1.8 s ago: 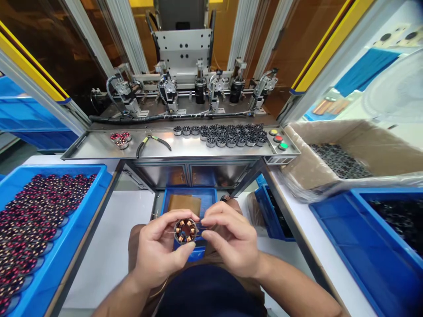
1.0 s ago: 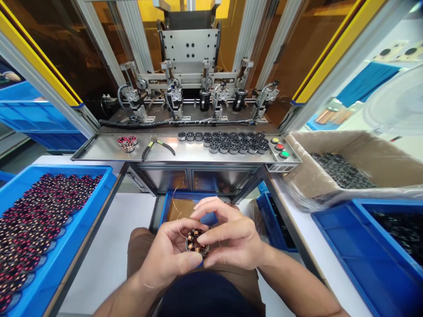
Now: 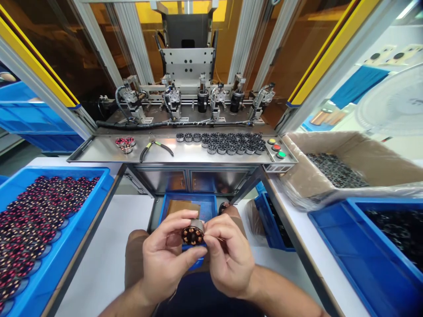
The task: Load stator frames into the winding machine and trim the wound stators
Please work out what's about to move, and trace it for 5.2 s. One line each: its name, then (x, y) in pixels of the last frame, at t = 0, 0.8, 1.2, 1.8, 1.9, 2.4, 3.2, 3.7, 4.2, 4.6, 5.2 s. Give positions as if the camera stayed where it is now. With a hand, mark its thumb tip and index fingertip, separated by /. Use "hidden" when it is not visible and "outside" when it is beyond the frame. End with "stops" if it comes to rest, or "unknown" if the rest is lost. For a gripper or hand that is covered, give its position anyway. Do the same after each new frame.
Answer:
copper-wound stator: (194, 233) (196, 221) (197, 233) (199, 230) (201, 231) (201, 233) (202, 234) (200, 232) (200, 226) (199, 237) (198, 232)
left hand: (203, 251)/(189, 225) (183, 239)/(195, 221) (184, 249)/(189, 223) (200, 246)/(193, 228) (200, 245)/(194, 227) (197, 248)/(189, 230) (203, 241)/(205, 228) (193, 256)/(189, 227) (199, 237)/(206, 224) (189, 213)/(213, 244) (185, 212)/(211, 231)
right hand: (210, 237)/(205, 240) (212, 222)/(209, 230) (213, 234)/(209, 237) (212, 221)/(213, 236) (212, 218)/(212, 235) (213, 223)/(212, 234) (216, 251)/(219, 222) (216, 233)/(213, 236) (218, 231)/(216, 236) (215, 235)/(214, 241) (216, 232)/(214, 239)

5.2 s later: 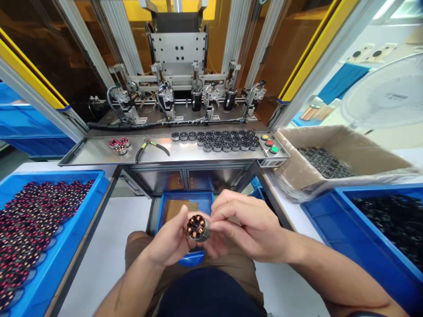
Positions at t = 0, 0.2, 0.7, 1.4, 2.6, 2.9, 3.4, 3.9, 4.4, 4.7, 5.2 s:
copper-wound stator: (198, 227) (200, 219) (203, 217) (199, 218) (193, 223) (193, 229) (189, 227) (181, 235) (123, 237) (105, 246) (123, 234)
green and black cutting pliers: (150, 148) (150, 148) (150, 148) (150, 148) (150, 148) (150, 148) (150, 148) (150, 148) (150, 148) (142, 143) (184, 205)
left hand: (184, 209)/(210, 226) (198, 228)/(213, 219) (202, 230)/(196, 210) (201, 236)/(192, 216) (191, 230)/(198, 214) (192, 241)/(196, 224) (192, 239)/(191, 217) (181, 246)/(183, 227) (128, 246)/(118, 230) (113, 253)/(98, 239) (129, 242)/(120, 224)
right hand: (215, 225)/(214, 232) (220, 218)/(219, 224) (218, 213)/(218, 219) (221, 216)/(197, 229) (205, 222)/(211, 231) (211, 216)/(218, 222) (218, 237)/(206, 239) (197, 253)/(192, 241) (143, 169)/(150, 154) (133, 156)/(145, 145) (177, 226)/(174, 204)

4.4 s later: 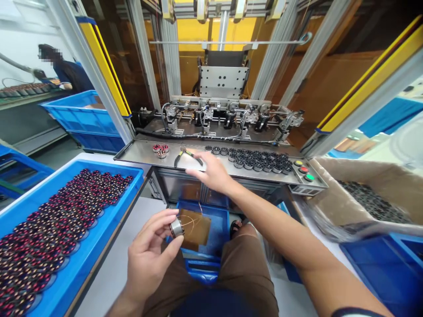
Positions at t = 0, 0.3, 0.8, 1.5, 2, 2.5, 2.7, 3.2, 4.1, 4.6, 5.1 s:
copper-wound stator: (176, 229) (163, 232) (177, 226) (204, 225) (203, 228) (207, 233) (208, 233) (210, 239) (207, 234) stops
green and black cutting pliers: (187, 156) (182, 151) (219, 214) (228, 257) (230, 261) (230, 260) (230, 256) (231, 256) (251, 266) (240, 263) (237, 261)
left hand: (178, 238)/(175, 222) (167, 241)/(161, 225) (180, 235)/(176, 217) (207, 234)/(204, 216) (202, 234)/(202, 220) (202, 237)/(206, 228) (203, 239)/(207, 229) (205, 245)/(210, 234) (201, 243)/(213, 231) (196, 246)/(202, 232) (194, 249)/(198, 231)
right hand: (188, 174)/(194, 162) (174, 161)/(183, 153) (215, 232)/(211, 211) (232, 283)/(220, 240) (234, 280)/(219, 242) (236, 281)/(222, 241) (234, 275)/(219, 238) (234, 277)/(220, 237) (264, 309)/(244, 251) (253, 305)/(231, 249) (244, 295)/(221, 250)

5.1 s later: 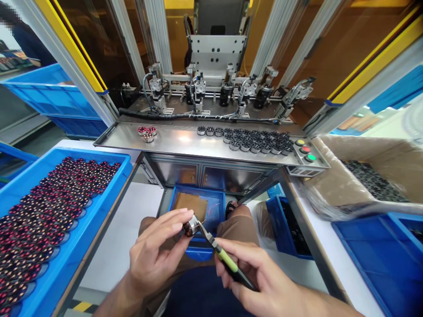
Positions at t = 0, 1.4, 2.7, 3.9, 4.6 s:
copper-wound stator: (190, 226) (101, 225) hidden hidden hidden
green and black cutting pliers: (224, 256) (197, 146) (176, 134) (182, 137) (182, 137)
copper-wound stator: (149, 138) (149, 138) (145, 137) (175, 221) (185, 219)
left hand: (181, 239)/(180, 225) (114, 231)/(101, 216) (148, 133)/(147, 132) (176, 229)/(145, 207) (192, 231)/(166, 196)
right hand: (232, 285)/(208, 243) (200, 165)/(194, 144) (176, 137)/(179, 131) (213, 231)/(220, 236) (202, 286)/(198, 275)

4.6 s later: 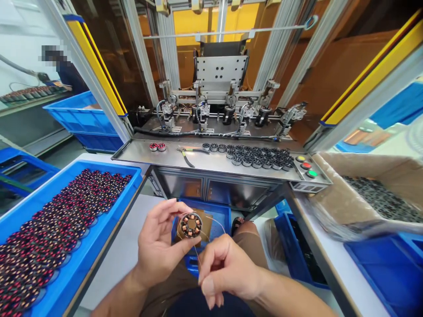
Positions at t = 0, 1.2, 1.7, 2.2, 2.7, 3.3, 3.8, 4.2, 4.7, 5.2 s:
copper-wound stator: (190, 226) (208, 239) (203, 242) (199, 243) (193, 239) (194, 244) (188, 248) (189, 249) (194, 246) (194, 241)
left hand: (197, 238)/(176, 204) (206, 253)/(195, 216) (208, 253)/(206, 231) (201, 255)/(199, 233) (200, 252)/(193, 228) (199, 255)/(196, 231) (194, 258)/(191, 234) (199, 264)/(195, 235) (202, 263)/(197, 232) (203, 259)/(187, 231)
right hand: (204, 288)/(201, 282) (221, 239)/(228, 246) (213, 250)/(219, 243) (211, 246)/(215, 235) (210, 251)/(212, 249) (213, 250)/(213, 251) (208, 257)/(203, 258) (208, 267)/(205, 243) (211, 261)/(206, 255) (211, 244)/(205, 249)

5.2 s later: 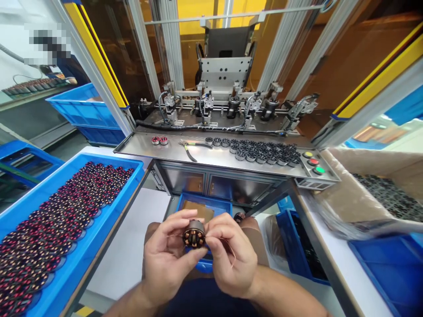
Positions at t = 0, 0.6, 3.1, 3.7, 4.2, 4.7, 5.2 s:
copper-wound stator: (194, 235) (187, 234) (176, 238) (188, 226) (192, 235) (196, 236) (190, 221)
left hand: (203, 252)/(188, 225) (179, 252)/(195, 224) (174, 271)/(182, 230) (180, 244)/(186, 224) (185, 219)/(207, 242) (190, 248)/(189, 217) (189, 237)/(181, 221)

